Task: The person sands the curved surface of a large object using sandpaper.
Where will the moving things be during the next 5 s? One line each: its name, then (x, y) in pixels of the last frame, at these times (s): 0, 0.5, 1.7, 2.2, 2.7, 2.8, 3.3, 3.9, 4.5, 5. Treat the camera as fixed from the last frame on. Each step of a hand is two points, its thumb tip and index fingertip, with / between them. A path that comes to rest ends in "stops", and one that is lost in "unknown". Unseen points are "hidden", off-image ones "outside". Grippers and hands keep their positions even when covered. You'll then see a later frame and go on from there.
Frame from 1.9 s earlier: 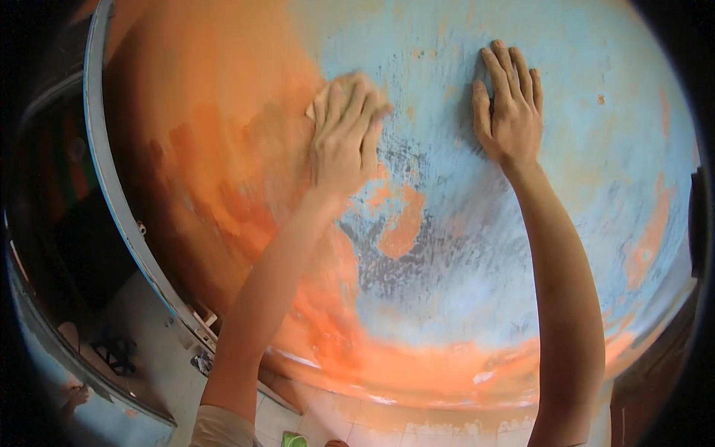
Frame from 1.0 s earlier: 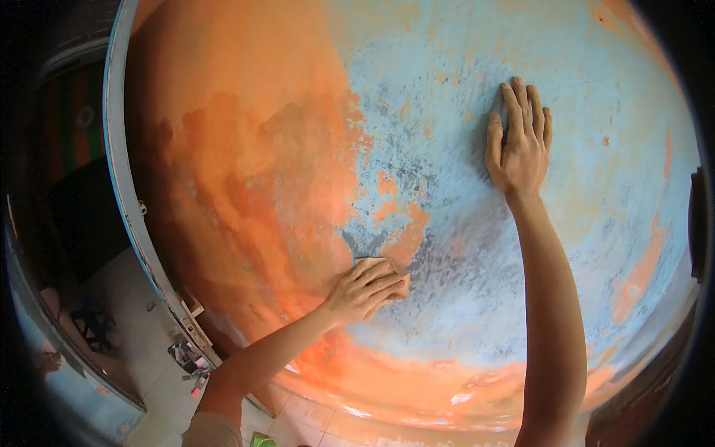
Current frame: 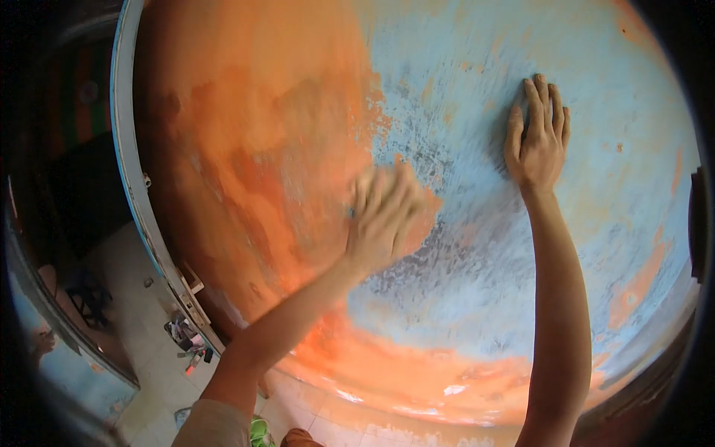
folded tan sandpaper: (387, 192) (381, 181) (383, 207) (386, 257) (379, 213) (380, 181) (381, 227) (390, 225) stops
left hand: (408, 214)/(412, 200) (404, 205)/(405, 179) (405, 222)/(405, 207) (395, 272)/(408, 262) (396, 228)/(402, 208) (401, 205)/(408, 183) (399, 238)/(405, 223) (400, 253)/(406, 231) (400, 246)/(396, 235) (403, 248)/(398, 212)

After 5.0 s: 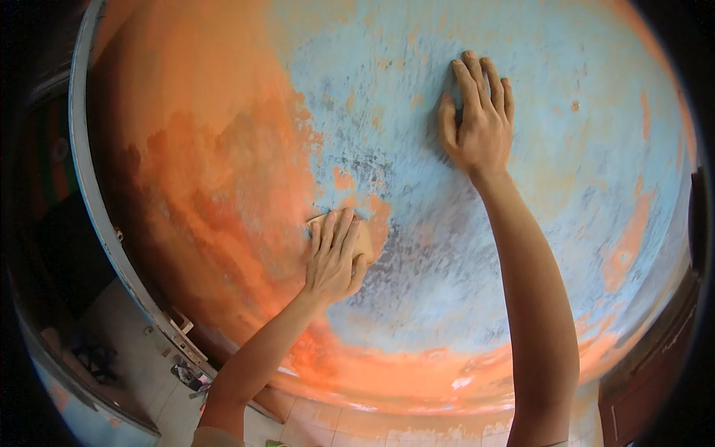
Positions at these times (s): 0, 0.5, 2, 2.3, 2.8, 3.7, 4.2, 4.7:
folded tan sandpaper: (342, 237) (308, 132) (355, 120) (330, 233) (329, 256) (372, 186) (369, 173) (379, 190)
left hand: (364, 258)/(352, 224) (348, 154)/(328, 111) (335, 286)/(289, 269) (345, 304)/(283, 291) (347, 305)/(286, 291) (357, 319)/(306, 297) (365, 322)/(308, 298) (363, 329)/(306, 303)
right hand: (452, 96)/(458, 63) (451, 97)/(458, 64) (324, 132)/(338, 83) (310, 254)/(300, 212) (311, 265)/(293, 240) (332, 205)/(357, 157) (333, 187)/(365, 136) (330, 212)/(363, 161)

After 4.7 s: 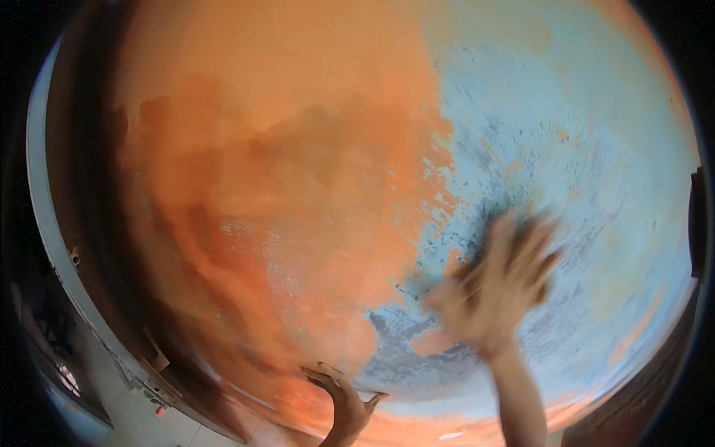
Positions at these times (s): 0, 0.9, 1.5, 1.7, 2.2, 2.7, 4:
folded tan sandpaper: (508, 279) (569, 206) (536, 241) (401, 355) (398, 362) (402, 346) (493, 303)
right hand: (426, 291)/(487, 230) (482, 202)/(552, 136) (437, 252)/(494, 173) (362, 382)/(361, 328) (360, 371)/(369, 327) (358, 356)/(383, 309) (410, 290)/(486, 249)

